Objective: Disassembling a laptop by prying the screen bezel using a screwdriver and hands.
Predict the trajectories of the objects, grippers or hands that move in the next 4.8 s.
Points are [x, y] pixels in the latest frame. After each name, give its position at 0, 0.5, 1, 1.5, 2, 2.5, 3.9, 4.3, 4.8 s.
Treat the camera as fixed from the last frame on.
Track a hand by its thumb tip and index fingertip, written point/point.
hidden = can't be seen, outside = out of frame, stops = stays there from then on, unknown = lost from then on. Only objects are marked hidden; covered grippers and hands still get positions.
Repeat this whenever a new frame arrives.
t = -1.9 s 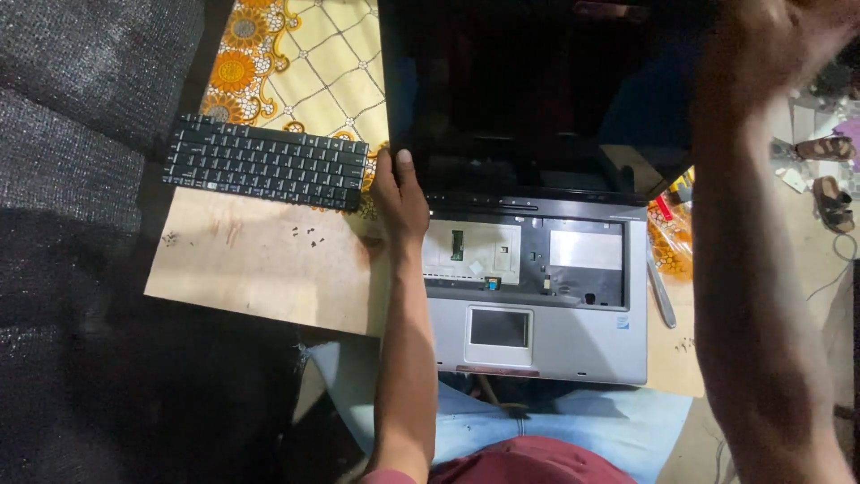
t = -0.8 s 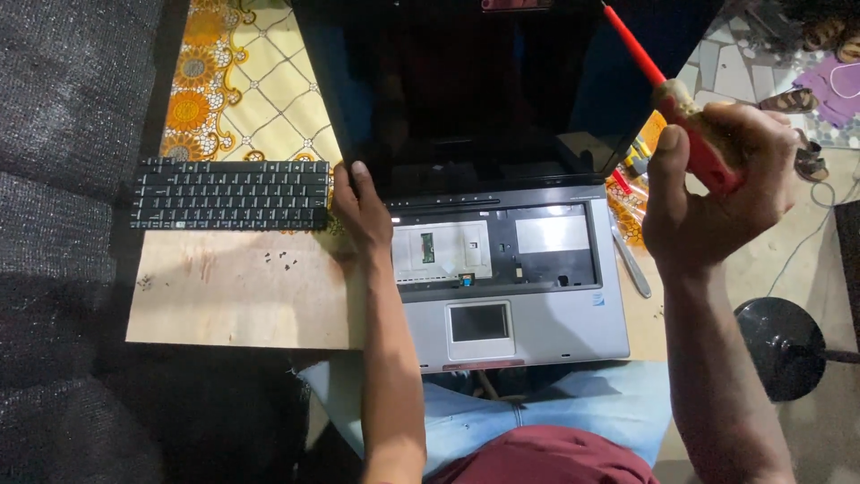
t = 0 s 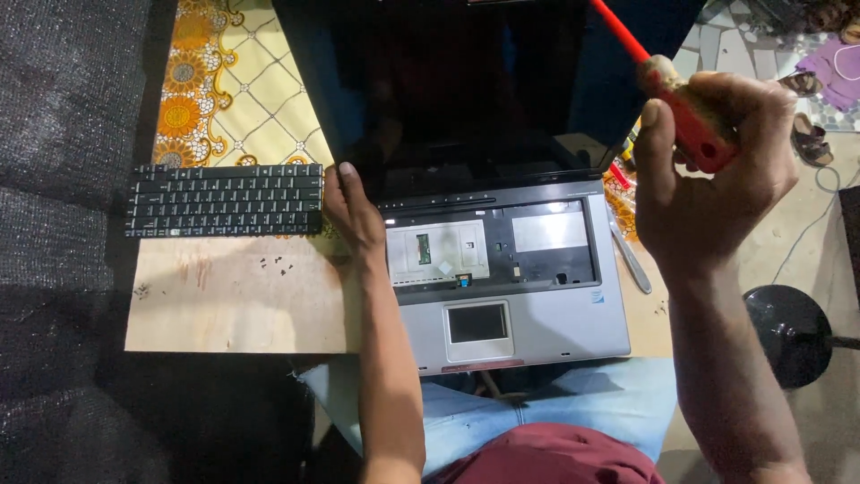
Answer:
red screwdriver with worn tan grip: [661, 81] [647, 68] [651, 48] [660, 39] [639, 33] [655, 60] [668, 91] stops
left hand: [343, 169]/[361, 182] [345, 167]/[360, 183] [345, 165]/[361, 178] [344, 166]/[360, 182] [345, 167]/[362, 171] [349, 130]/[326, 113] outside outside outside
right hand: [654, 103]/[699, 88] [653, 87]/[644, 103] [658, 55]/[644, 91] [664, 27]/[699, 42] [640, 37]/[658, 63] [658, 84]/[674, 77] [652, 101]/[690, 73] [626, 118]/[678, 89] [639, 108]/[678, 96]

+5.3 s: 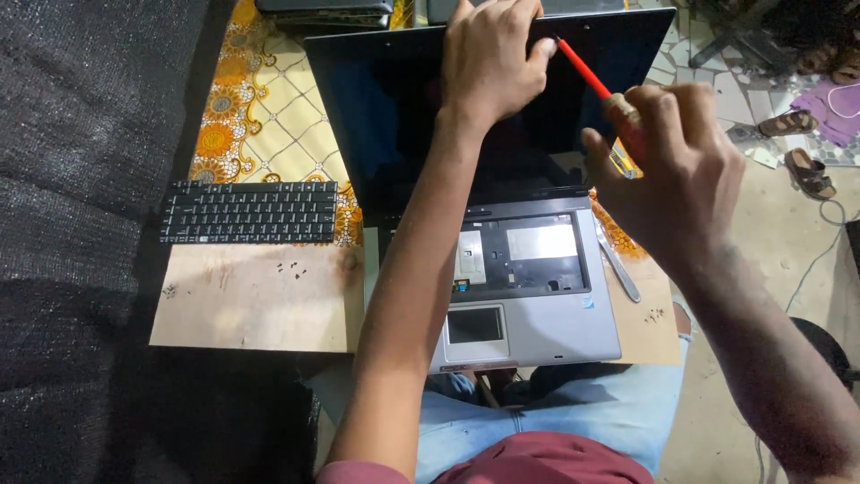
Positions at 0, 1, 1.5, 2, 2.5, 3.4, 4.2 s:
left hand: [547, 39]/[536, 24] [557, 40]/[539, 22] [555, 39]/[537, 22] [558, 39]/[540, 21] [556, 40]/[542, 19] [552, 38]/[540, 0] [555, 37]/[538, 8]
right hand: [604, 121]/[628, 108] [616, 112]/[625, 113] [609, 90]/[646, 78] [583, 112]/[636, 87] [598, 116]/[617, 108] [612, 123]/[622, 113] [615, 113]/[629, 107]

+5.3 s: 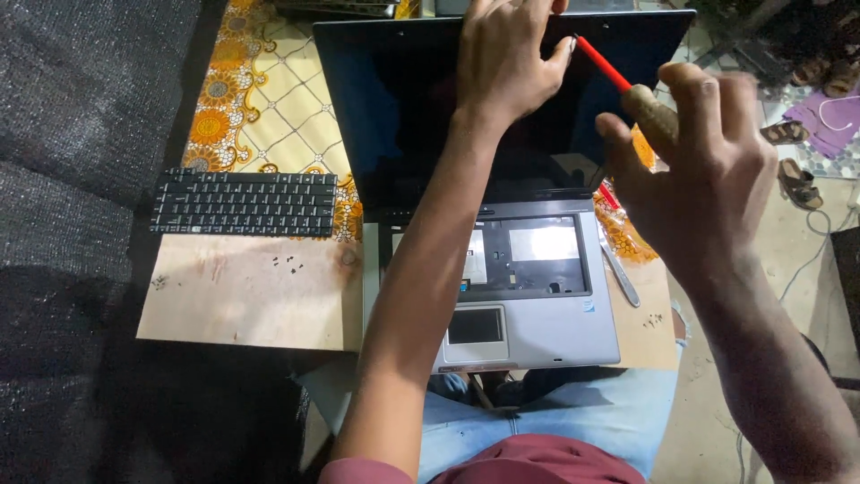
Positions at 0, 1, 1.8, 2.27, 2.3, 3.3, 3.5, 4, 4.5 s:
right hand: [614, 109]/[657, 87] [619, 114]/[642, 90] [643, 114]/[639, 110] [644, 116]/[637, 106] [638, 115]/[636, 107] [637, 97]/[632, 96] [634, 103]/[634, 106] [633, 102]/[628, 103] [640, 106]/[634, 100]

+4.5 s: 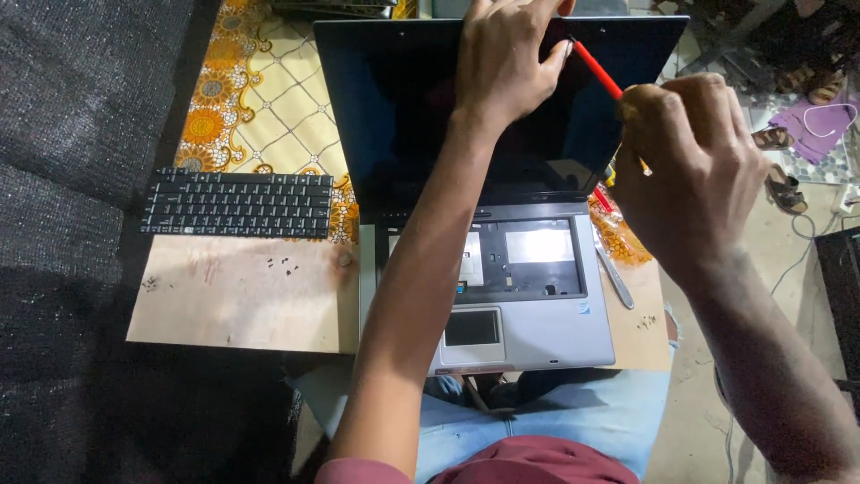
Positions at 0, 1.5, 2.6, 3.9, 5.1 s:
open silver laptop without keyboard: [482, 203] [483, 203] [512, 211] [532, 214] hidden
red screwdriver with worn tan grip: [628, 105] [643, 111] [733, 18] [750, 24] hidden
left hand: [571, 38]/[566, 6] [573, 40]/[577, 12] [594, 33]/[578, 13] [606, 33]/[584, 23] [264, 281]/[256, 283]
right hand: [640, 112]/[635, 106] [650, 120]/[661, 104] [672, 44]/[695, 45] [678, 51]/[692, 45] unknown

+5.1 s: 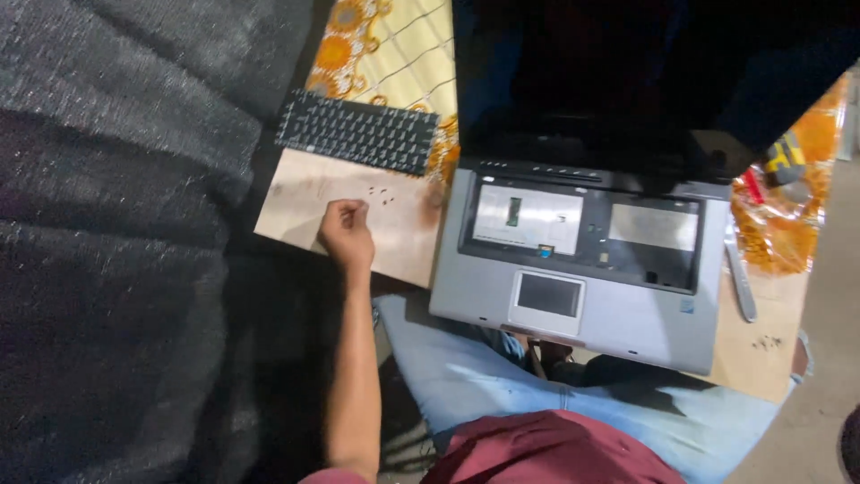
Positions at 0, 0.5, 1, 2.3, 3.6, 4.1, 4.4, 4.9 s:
open silver laptop without keyboard: hidden hidden hidden [628, 159] [670, 157] [660, 162] [642, 161] [634, 164]
left hand: [365, 206]/[358, 206] [368, 208]/[366, 209] [380, 163]/[370, 157] outside outside/[472, 10] outside outside outside

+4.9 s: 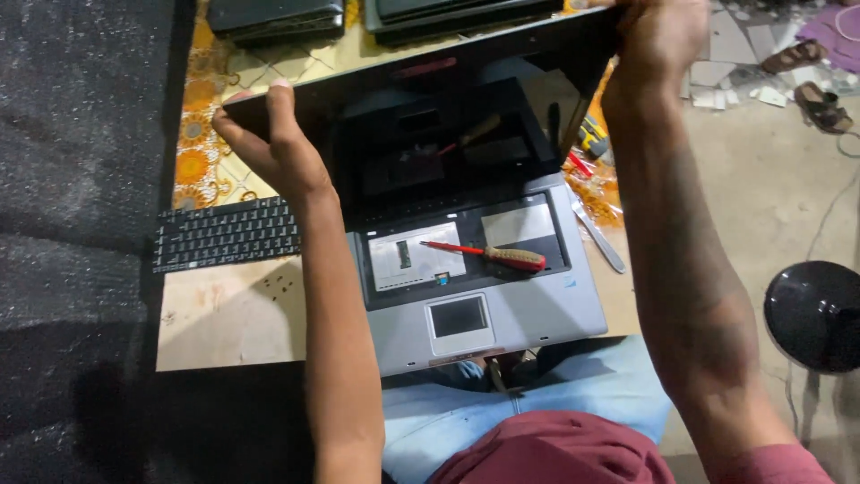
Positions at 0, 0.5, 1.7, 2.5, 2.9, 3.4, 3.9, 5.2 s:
open silver laptop without keyboard: [454, 199] [456, 197] [554, 121] [576, 119] [575, 122] [571, 124] [568, 131] [579, 127]
flat metal prying blade: [599, 238] [599, 238] [667, 132] [686, 63] [684, 70] [679, 70] [697, 65] [713, 32]
left hand: [274, 90]/[257, 106] [265, 61]/[260, 73] [635, 13]/[587, 4] outside/[595, 1] [667, 2]/[594, 2] [664, 4]/[592, 4] [646, 22]/[590, 9] [655, 3]/[595, 10]
right hand: [622, 26]/[649, 20] [607, 165]/[605, 154] [696, 182]/[685, 146] [704, 130]/[704, 67] [693, 134]/[696, 70] [689, 129]/[688, 63] [724, 95]/[703, 56] [733, 42]/[702, 14]

